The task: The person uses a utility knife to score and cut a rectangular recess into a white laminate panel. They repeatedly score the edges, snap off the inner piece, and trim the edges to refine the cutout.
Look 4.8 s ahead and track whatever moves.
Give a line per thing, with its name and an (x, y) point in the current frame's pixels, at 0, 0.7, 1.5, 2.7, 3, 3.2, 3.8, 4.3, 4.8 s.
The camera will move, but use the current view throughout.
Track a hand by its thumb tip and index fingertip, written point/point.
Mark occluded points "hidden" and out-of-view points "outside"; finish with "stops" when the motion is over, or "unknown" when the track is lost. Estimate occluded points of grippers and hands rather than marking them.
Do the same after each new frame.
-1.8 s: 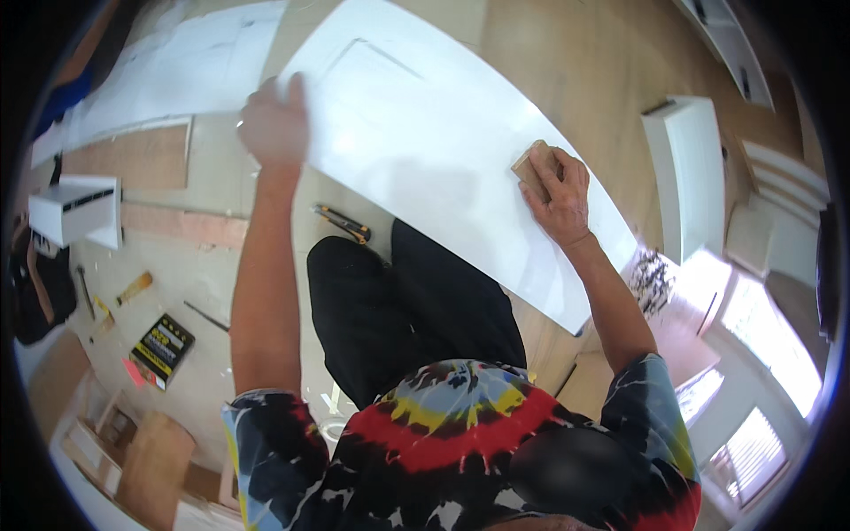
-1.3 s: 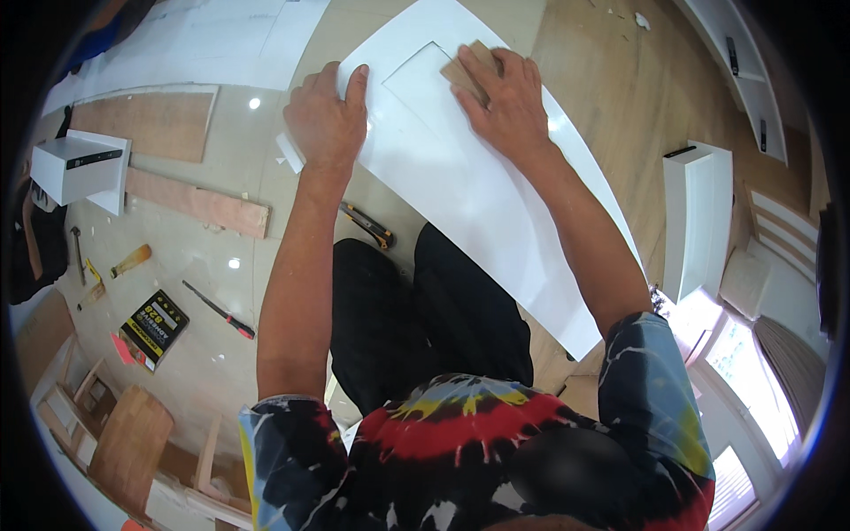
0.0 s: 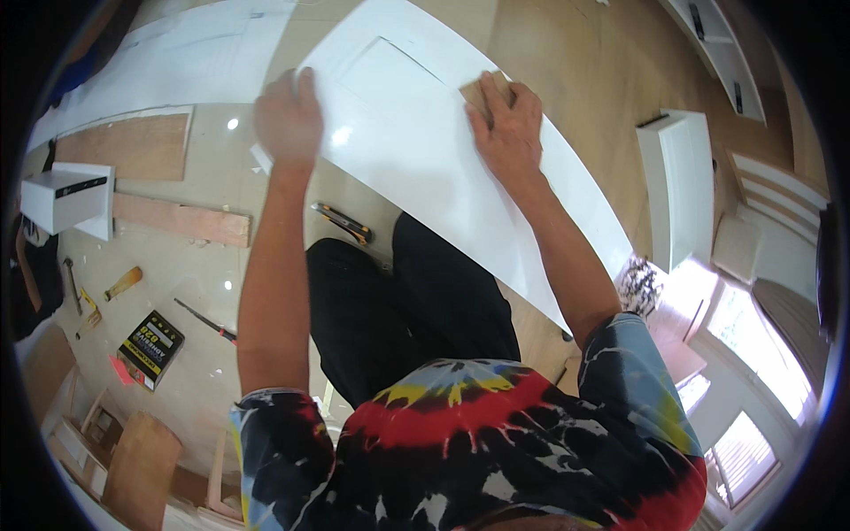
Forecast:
wooden sanding block: (483, 96) (379, 33) (260, 256) stops
black and yellow utility knife: (343, 223) (343, 223) (343, 223) (525, 154) (513, 83) (495, 58) (491, 36) (491, 37) (484, 42)
left hand: (307, 72)/(296, 73) (301, 75)/(297, 74) (303, 323)/(297, 318) (417, 81)/(402, 59) (431, 90)/(419, 61) (435, 95)/(424, 71) (441, 99)/(435, 87) stops
right hand: (472, 111)/(486, 78) (374, 47)/(381, 21) (301, 228)/(310, 205) (503, 117)/(488, 113) (463, 50)/(461, 65) (444, 49)/(453, 47) (448, 46)/(461, 38) stops

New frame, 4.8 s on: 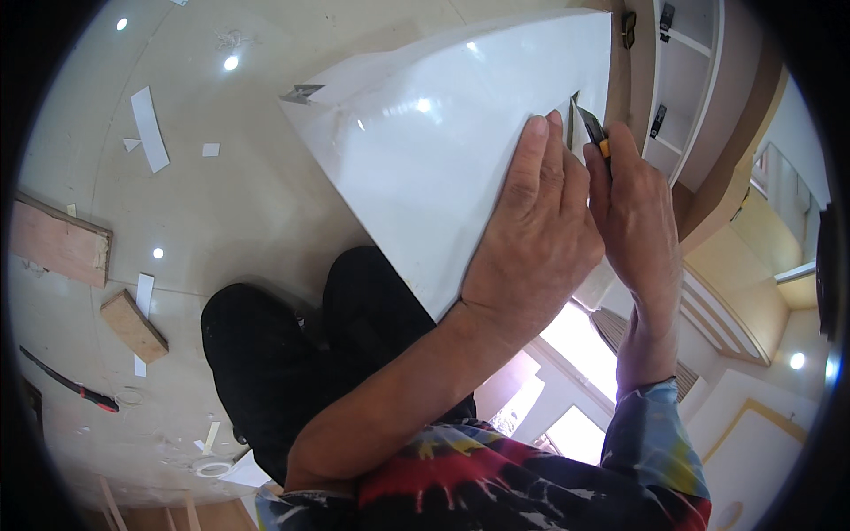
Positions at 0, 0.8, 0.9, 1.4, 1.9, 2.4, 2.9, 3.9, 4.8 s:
black and yellow utility knife: (603, 150) (591, 142) (589, 139) (580, 127) (591, 161) (588, 148) (586, 149) (572, 127) (565, 120)
left hand: (550, 199)/(548, 183) (544, 202)/(543, 184) (544, 202)/(544, 183) (548, 196)/(553, 161) (532, 156)/(548, 102) (530, 152)/(556, 101) (533, 148)/(551, 102) (522, 148)/(548, 103) (518, 142)/(543, 97)
right hand: (589, 151)/(604, 151) (579, 146)/(596, 149) (578, 146)/(597, 151) (570, 136)/(585, 142) (579, 141)/(580, 153) (571, 136)/(578, 148) (569, 138)/(577, 148) (568, 139)/(576, 146) (559, 129)/(566, 134)

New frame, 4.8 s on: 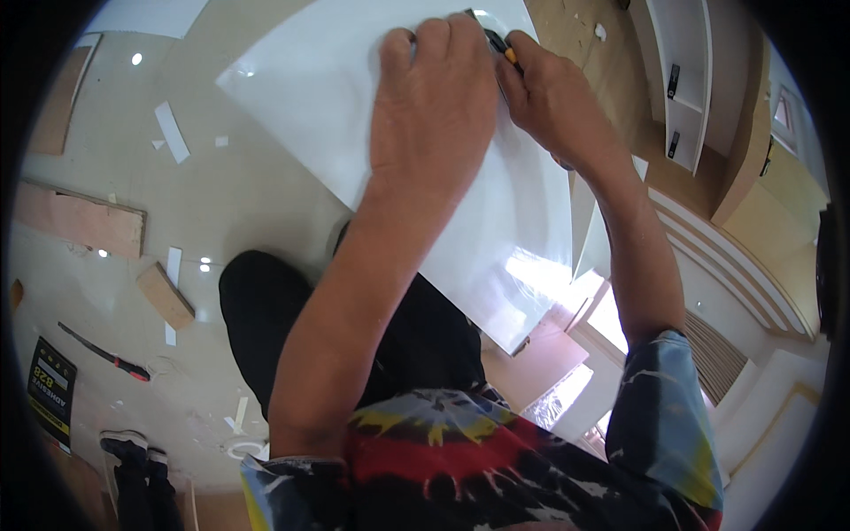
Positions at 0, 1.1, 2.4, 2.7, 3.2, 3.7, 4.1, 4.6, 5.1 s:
black and yellow utility knife: (510, 56) (519, 68) (507, 60) (515, 67) (515, 70) (503, 58) (494, 54) (474, 41) (537, 210)
left hand: (453, 79)/(466, 35) (455, 77)/(466, 35) (451, 75)/(466, 36) (454, 73)/(469, 33) (458, 75)/(472, 34) (450, 81)/(468, 42) (447, 77)/(463, 40) (437, 76)/(451, 39) (404, 100)/(415, 71)
right hand: (501, 63)/(515, 68) (503, 66)/(516, 74) (496, 64)/(509, 72) (498, 66)/(508, 73) (501, 67)/(510, 75) (503, 65)/(513, 78) (501, 65)/(507, 75) (492, 70)/(489, 69) (532, 189)/(536, 189)

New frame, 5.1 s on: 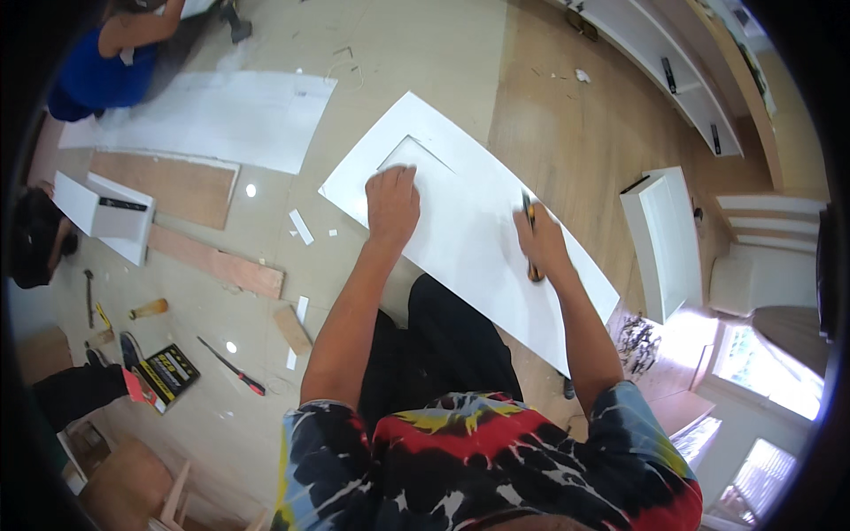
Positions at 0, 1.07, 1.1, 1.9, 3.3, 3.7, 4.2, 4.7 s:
black and yellow utility knife: (531, 232) (572, 338) (570, 332) (533, 364) (516, 390) (508, 394) (507, 367) (512, 259)
left hand: (414, 189)/(414, 173) outside outside (441, 393)/(436, 376) (449, 393)/(444, 376) (450, 393)/(443, 377) (446, 376)/(439, 359) (442, 218)/(441, 197)
right hand: (517, 218)/(528, 219) (565, 330)/(579, 328) (564, 329)/(579, 327) (542, 367)/(537, 332) (525, 406)/(514, 371) (523, 412)/(503, 383) (517, 372)/(498, 344) (505, 249)/(500, 244)

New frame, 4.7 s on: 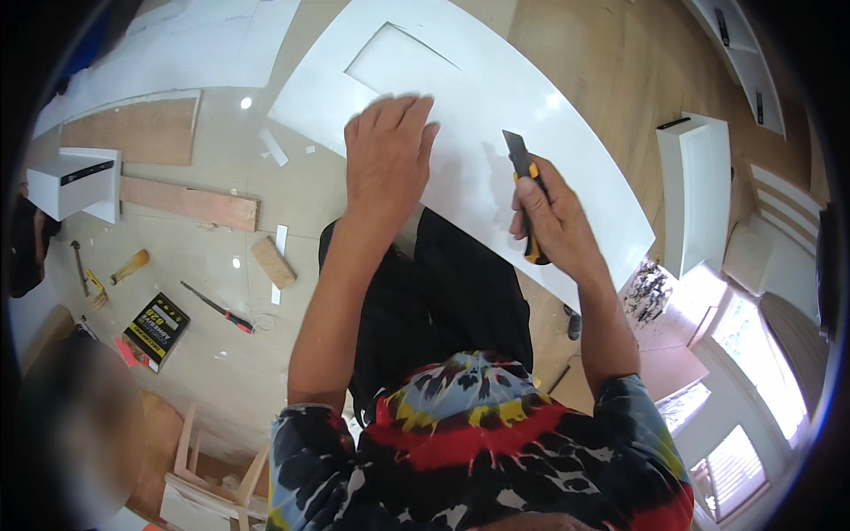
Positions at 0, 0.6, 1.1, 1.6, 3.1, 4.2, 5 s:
black and yellow utility knife: (529, 192) (510, 80) (506, 71) (498, 68) (502, 68) stops
left hand: (432, 130)/(430, 102) (437, 81)/(430, 53) (441, 80)/(436, 53) (439, 82)/(433, 53) (457, 101)/(458, 89) stops
right hand: (519, 181)/(513, 169) (499, 86)/(509, 80) (500, 78)/(507, 71) (507, 79)/(515, 75) stops

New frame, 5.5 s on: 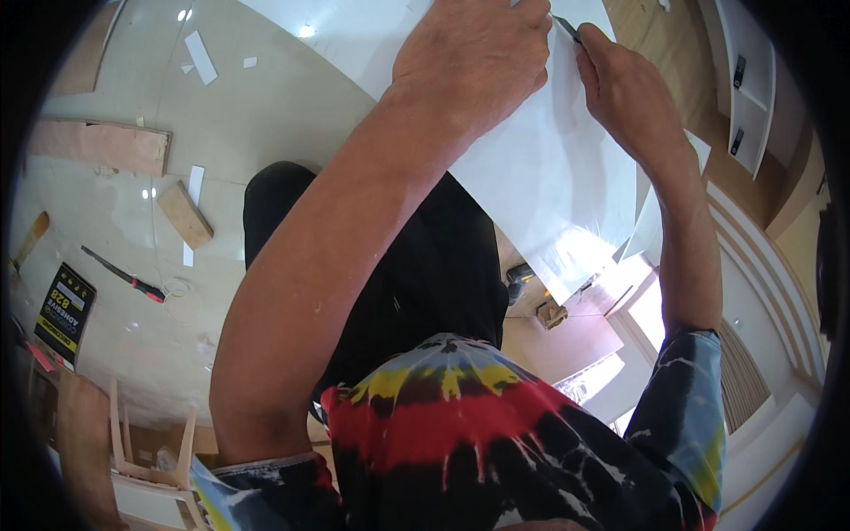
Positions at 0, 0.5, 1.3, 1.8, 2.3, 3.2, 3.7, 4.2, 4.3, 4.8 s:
left hand: (530, 51)/(528, 22) (529, 47)/(531, 20) (530, 45)/(539, 20) (528, 45)/(534, 20) (526, 41)/(529, 22) (524, 46)/(529, 19) (535, 67)/(534, 46) (538, 60)/(540, 39) stops

